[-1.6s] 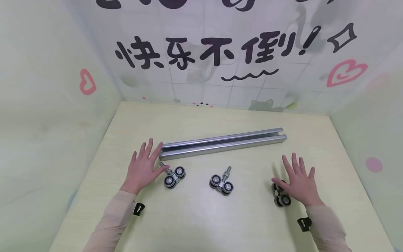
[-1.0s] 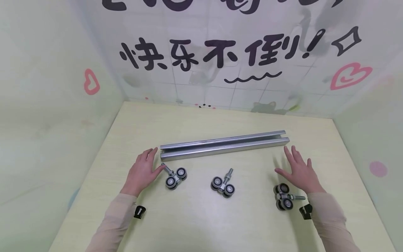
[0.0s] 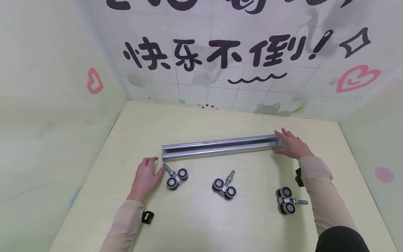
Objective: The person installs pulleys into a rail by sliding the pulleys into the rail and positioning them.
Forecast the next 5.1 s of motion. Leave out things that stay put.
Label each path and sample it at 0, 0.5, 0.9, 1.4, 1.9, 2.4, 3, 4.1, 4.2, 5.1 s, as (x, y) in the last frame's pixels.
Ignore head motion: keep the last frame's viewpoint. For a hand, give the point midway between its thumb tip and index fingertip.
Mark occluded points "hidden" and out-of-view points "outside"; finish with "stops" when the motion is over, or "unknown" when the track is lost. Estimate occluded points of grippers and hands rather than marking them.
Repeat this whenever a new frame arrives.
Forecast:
metal four-wheel pulley with threaded bolt: (176, 177) (176, 177) (176, 177) (176, 177) (176, 176) (177, 177) (180, 179) (189, 183) (188, 182) (186, 177)
left hand: (156, 163) (158, 163) (160, 163) (161, 163) (162, 164) (162, 163) (167, 166) (181, 182) (181, 183) (177, 176)

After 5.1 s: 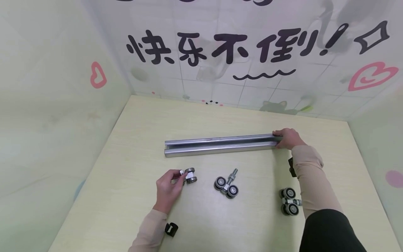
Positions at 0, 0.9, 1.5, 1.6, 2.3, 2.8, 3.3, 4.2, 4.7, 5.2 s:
metal four-wheel pulley with threaded bolt: (188, 175) (187, 175) (182, 174) (179, 173) (161, 165) (154, 159) (155, 151) (159, 148) (162, 148) (165, 147)
left hand: (179, 173) (179, 173) (174, 171) (171, 170) (151, 162) (144, 154) (145, 146) (151, 144) (154, 143) (158, 142)

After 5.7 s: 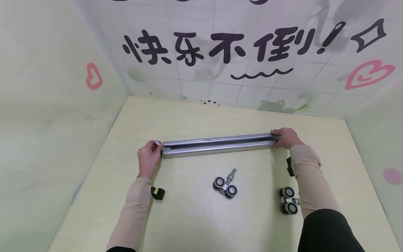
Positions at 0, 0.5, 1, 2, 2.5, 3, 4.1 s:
metal four-wheel pulley with threaded bolt: (162, 147) (163, 146) (166, 146) (176, 145) stops
left hand: (156, 144) (157, 143) (159, 143) (169, 143) (171, 144) (169, 149) (168, 150)
right hand: (267, 138) (267, 138) (267, 138) (267, 138) (266, 139) (267, 139) (230, 135)

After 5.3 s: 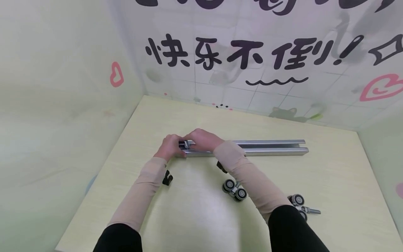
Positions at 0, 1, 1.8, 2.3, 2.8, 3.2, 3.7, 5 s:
metal four-wheel pulley with threaded bolt: (187, 145) (187, 145) (194, 145) (201, 145) (209, 145) (215, 145) (221, 145) (242, 144)
right hand: (180, 143) (182, 141) (190, 142) (196, 141) (206, 141) (213, 141) (218, 141) (242, 141)

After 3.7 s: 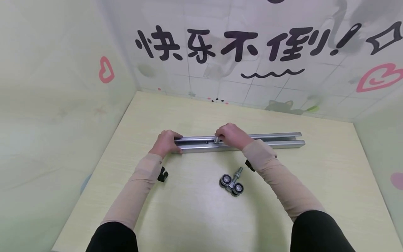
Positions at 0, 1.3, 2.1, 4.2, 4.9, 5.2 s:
metal four-wheel pulley with threaded bolt: (217, 141) (238, 140) (253, 139) (282, 137) (290, 137) (293, 137)
right hand: (213, 137) (238, 136) (252, 136) (282, 134) (290, 133) (293, 133)

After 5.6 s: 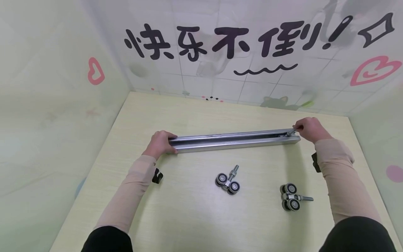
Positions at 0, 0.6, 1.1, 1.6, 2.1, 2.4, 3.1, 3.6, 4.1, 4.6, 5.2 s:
right hand: (289, 129) (290, 129) (284, 128) (264, 134) stops

